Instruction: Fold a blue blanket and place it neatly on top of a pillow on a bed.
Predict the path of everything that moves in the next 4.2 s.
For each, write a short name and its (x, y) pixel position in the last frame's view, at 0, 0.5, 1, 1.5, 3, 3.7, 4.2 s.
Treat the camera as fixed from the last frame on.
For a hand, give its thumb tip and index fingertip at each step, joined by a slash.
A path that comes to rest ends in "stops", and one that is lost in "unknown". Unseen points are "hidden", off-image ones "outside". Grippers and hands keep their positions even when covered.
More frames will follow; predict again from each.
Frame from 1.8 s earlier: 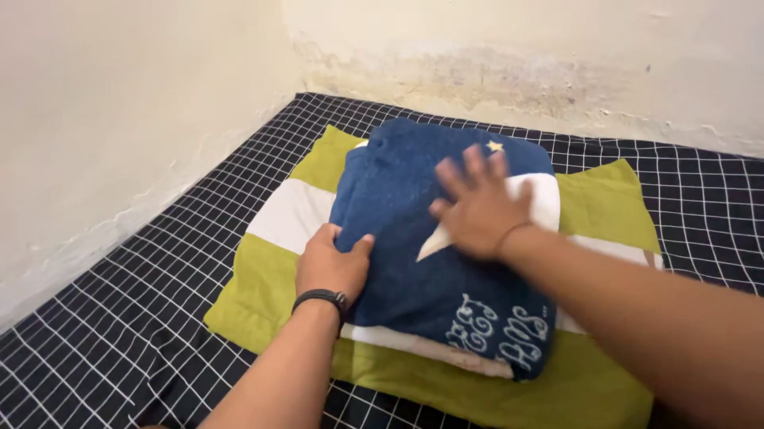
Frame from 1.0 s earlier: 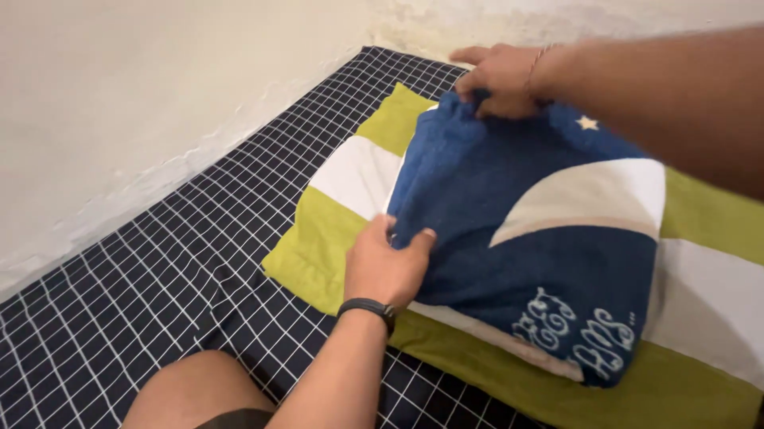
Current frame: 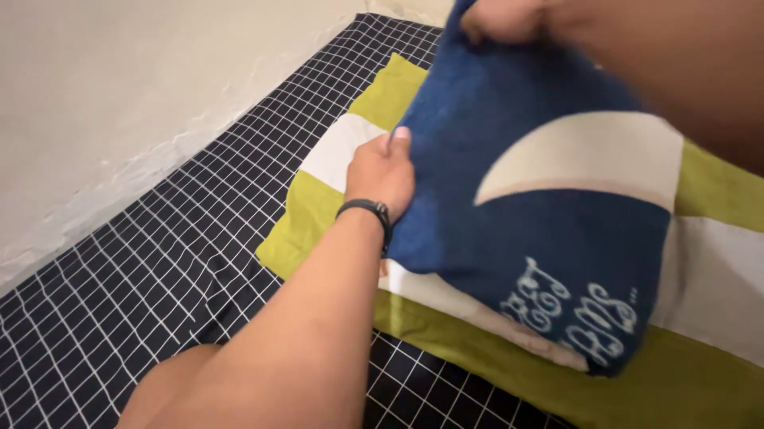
folded blue blanket with moon print: (528, 185) (522, 200) (531, 206) (530, 214) (549, 196) (536, 216) (537, 225)
left hand: (406, 129)/(408, 156) (422, 190)/(402, 199) (396, 191)/(376, 210) (405, 197)/(380, 221) (422, 167)/(405, 180) (527, 212)/(466, 137) (537, 244)/(450, 165)
right hand: (473, 47)/(482, 58) (456, 71)/(461, 52) (451, 315)/(460, 203) (631, 220)/(643, 216) (640, 79)/(665, 78) (466, 144)/(469, 101) (475, 90)/(480, 77)

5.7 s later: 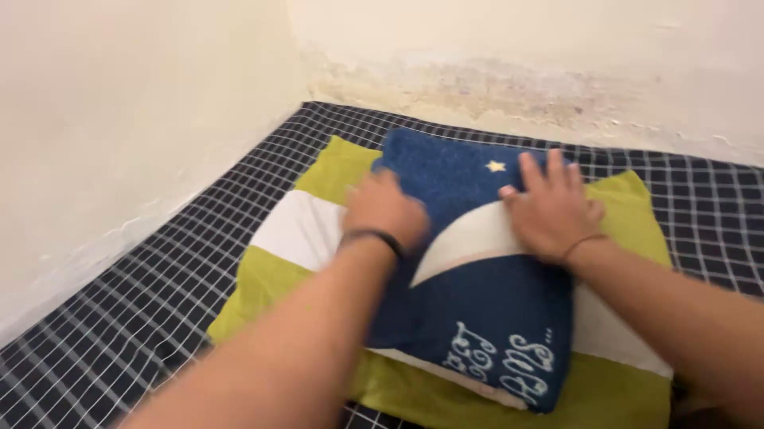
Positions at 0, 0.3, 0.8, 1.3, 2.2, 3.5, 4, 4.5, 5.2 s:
folded blue blanket with moon print: (468, 260) (439, 260) (447, 255) (431, 249) (436, 251) (439, 265) (450, 259) (439, 255) (433, 262)
left hand: (406, 199)/(388, 180) (378, 160)/(357, 165) (364, 150)/(359, 153) (367, 123)/(332, 128) (369, 165)/(335, 199) (435, 284)/(411, 237) (452, 201)/(400, 180) (385, 151)/(355, 140) (406, 191)/(387, 162)
right hand: (506, 189)/(529, 153) (476, 227)/(501, 186) (494, 188)/(499, 156) (491, 191)/(499, 159) (470, 176)/(480, 143) (468, 260)/(509, 214) (489, 214)/(498, 180) (465, 223)/(469, 189) (536, 184)/(553, 193)

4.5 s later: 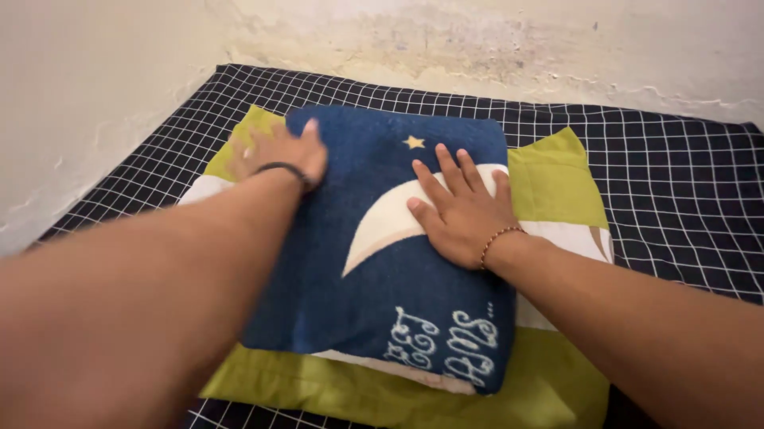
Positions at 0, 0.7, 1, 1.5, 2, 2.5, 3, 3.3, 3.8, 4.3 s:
folded blue blanket with moon print: (388, 241) (384, 248) (398, 250) (407, 250) (396, 255) (392, 253) (399, 249) (388, 254) (402, 245) (381, 239)
left hand: (318, 123)/(285, 111) (346, 171)/(325, 136) (366, 193)/(339, 147) (246, 266)/(218, 266) (263, 339)/(258, 336) (399, 316)/(392, 245) (292, 262)/(245, 196) (368, 234)/(349, 186) (385, 173)/(378, 131) (309, 105)/(302, 95)
right hand: (413, 205)/(418, 164) (491, 155)/(510, 163) (427, 220)/(440, 153) (532, 242)/(569, 204) (492, 364)/(519, 288) (371, 313)/(368, 253) (506, 235)/(537, 174) (441, 220)/(443, 182) (407, 181)/(410, 147) (396, 181)/(407, 142)

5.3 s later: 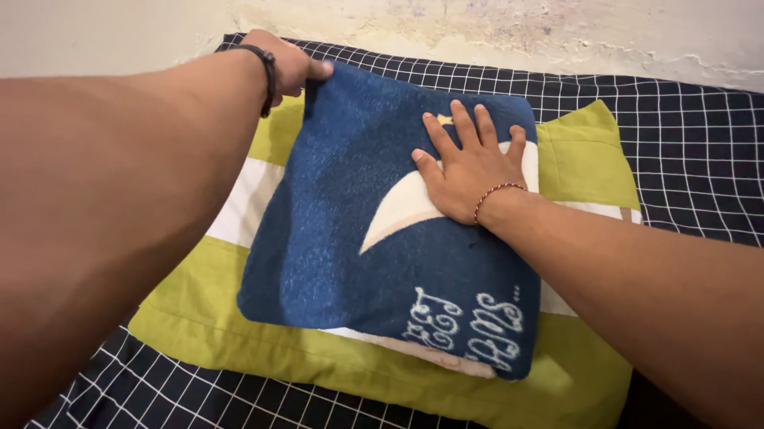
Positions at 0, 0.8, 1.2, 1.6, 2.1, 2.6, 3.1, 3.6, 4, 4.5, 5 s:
folded blue blanket with moon print: (403, 217) (400, 216) (409, 229) (408, 229) (407, 233) (414, 230) (410, 231) (436, 243) (418, 254) (416, 240) (414, 234)
left hand: (335, 81)/(308, 86) (306, 43)/(302, 37) (391, 142)/(379, 98) (309, 144)/(277, 107) (318, 165)/(286, 166) (282, 184)/(278, 194) (391, 172)/(356, 125) (339, 184)/(321, 155) (339, 262)/(317, 205) (275, 275)/(271, 285) (246, 285)/(245, 289)
right hand: (420, 156)/(430, 116) (419, 155)/(431, 113) (433, 151)/(440, 122) (507, 132)/(535, 104) (456, 198)/(462, 160) (439, 175)/(455, 134) (427, 161)/(436, 123) (512, 170)/(544, 109) (500, 245)/(503, 192) (483, 348)/(515, 284) (577, 373)/(557, 290)

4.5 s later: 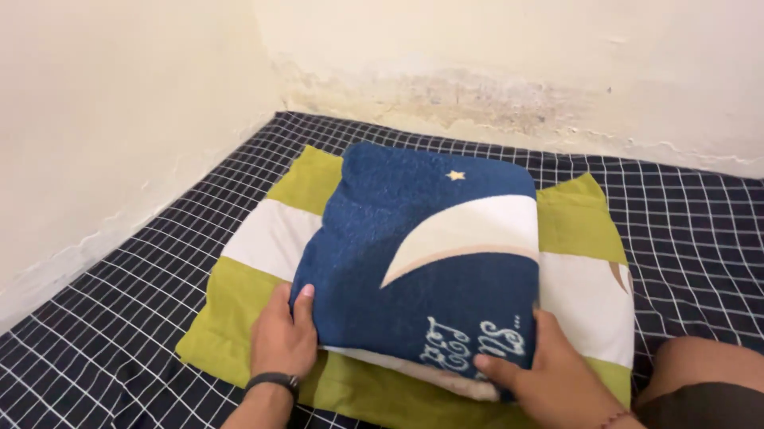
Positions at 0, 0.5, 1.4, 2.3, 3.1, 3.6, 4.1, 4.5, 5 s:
left hand: (307, 286)/(300, 297) (280, 296)/(277, 301) (312, 228)/(309, 239) (352, 152)/(336, 152) (437, 193)/(426, 160) (330, 178)/(300, 164) (307, 255)/(277, 230) (406, 299)/(404, 250) (380, 271)/(364, 230)
right hand: (478, 357)/(506, 307) (561, 389)/(543, 317) (507, 240)/(519, 253) (448, 155)/(452, 137) (492, 183)/(502, 167) (460, 203)/(488, 160) (517, 241)/(529, 208) (465, 306)/(476, 260) (447, 318)/(462, 263)

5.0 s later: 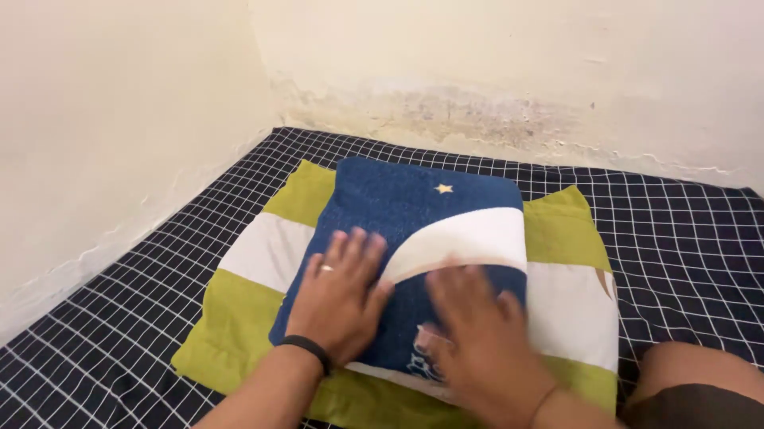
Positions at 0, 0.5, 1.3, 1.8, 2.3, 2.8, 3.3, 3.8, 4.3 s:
folded blue blanket with moon print: (412, 272) (422, 273) (411, 276) (409, 277) (418, 270) (391, 279) (423, 283) (417, 281) (413, 276)
left hand: (372, 278)/(357, 238) (281, 287)/(259, 296) (441, 253)/(439, 227) (315, 204)/(286, 200) (368, 237)/(342, 207) (387, 208)/(387, 180) (387, 219)/(360, 180) (323, 268)/(294, 266) (475, 390)/(478, 303)
right hand: (436, 323)/(451, 269) (535, 325)/(551, 303) (450, 237)/(456, 209) (441, 267)/(454, 231) (467, 204)/(472, 183) (435, 230)/(443, 203) (467, 216)/(479, 205) (496, 260)/(515, 230) (505, 250)/(519, 249)

